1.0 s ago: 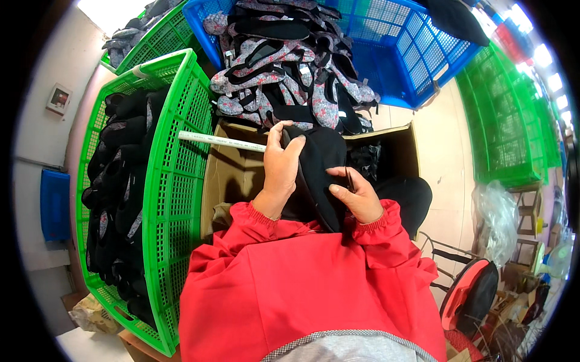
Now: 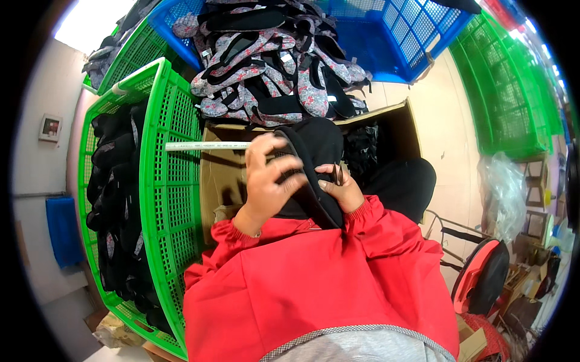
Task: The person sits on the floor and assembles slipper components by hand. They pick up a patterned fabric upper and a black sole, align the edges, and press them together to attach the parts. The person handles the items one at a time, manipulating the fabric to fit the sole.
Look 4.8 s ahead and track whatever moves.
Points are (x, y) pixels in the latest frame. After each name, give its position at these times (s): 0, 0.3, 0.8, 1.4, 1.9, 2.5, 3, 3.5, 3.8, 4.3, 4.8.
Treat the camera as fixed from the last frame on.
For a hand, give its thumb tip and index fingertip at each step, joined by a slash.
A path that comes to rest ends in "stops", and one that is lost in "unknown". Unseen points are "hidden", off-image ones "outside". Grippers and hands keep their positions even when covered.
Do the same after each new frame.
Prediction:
black slipper with floral lining: (312, 177) (308, 178) (309, 178) (298, 180) (311, 181) (291, 183) (293, 179) (305, 184) (308, 183) (318, 163) (334, 150)
small dark thread snips: (338, 174) (334, 175) (332, 177) (334, 183) (329, 183) hidden hidden hidden hidden hidden hidden
left hand: (302, 174)/(296, 161) (313, 205)/(313, 198) (310, 191)/(307, 186) (357, 152)/(363, 146) (294, 135)/(285, 107) (276, 147)/(264, 126) (245, 144)/(258, 112) (257, 136)/(262, 116) (268, 134)/(268, 119) (333, 201)/(334, 191) (337, 219)/(341, 218)
right hand: (319, 185)/(317, 170) (316, 184)/(314, 171) (314, 185)/(312, 172) (312, 185)/(309, 171) (310, 188)/(309, 179) (323, 182)/(320, 176) (320, 190)/(301, 187) (331, 180)/(294, 207) (333, 181)/(300, 197) (345, 171)/(317, 171) (360, 172)/(329, 165)

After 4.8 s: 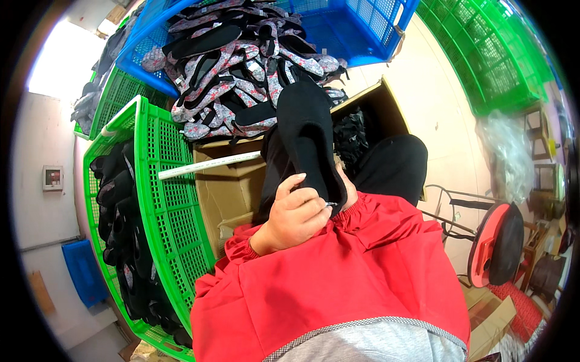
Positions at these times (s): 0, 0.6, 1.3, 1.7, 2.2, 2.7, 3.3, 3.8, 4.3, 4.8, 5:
black slipper with floral lining: (308, 147) (324, 141) (317, 143) (318, 166) (320, 183) (316, 180) (299, 173) (294, 175) (291, 175) (290, 178) (290, 181)
small dark thread snips: hidden hidden (338, 162) (338, 158) hidden hidden hidden (348, 137) (347, 147) (350, 156) (350, 153)
left hand: (323, 214)/(325, 213) (328, 204)/(325, 197) (317, 192)/(309, 190) (320, 219)/(315, 218) (311, 242)/(288, 225) (291, 217)/(283, 207) (309, 175)/(309, 152) (316, 195)/(305, 187) (303, 174)/(307, 176) (319, 168)/(323, 159) (325, 171)/(326, 164)
right hand: (342, 162)/(309, 162) (347, 160)/(316, 160) (326, 161)/(321, 152) (325, 162)/(324, 148) (337, 159)/(326, 143) (339, 153)/(331, 139) (303, 153)/(314, 126) (329, 135)/(332, 123) (342, 144)/(332, 143) (341, 149)/(332, 150) (338, 148)/(333, 153)

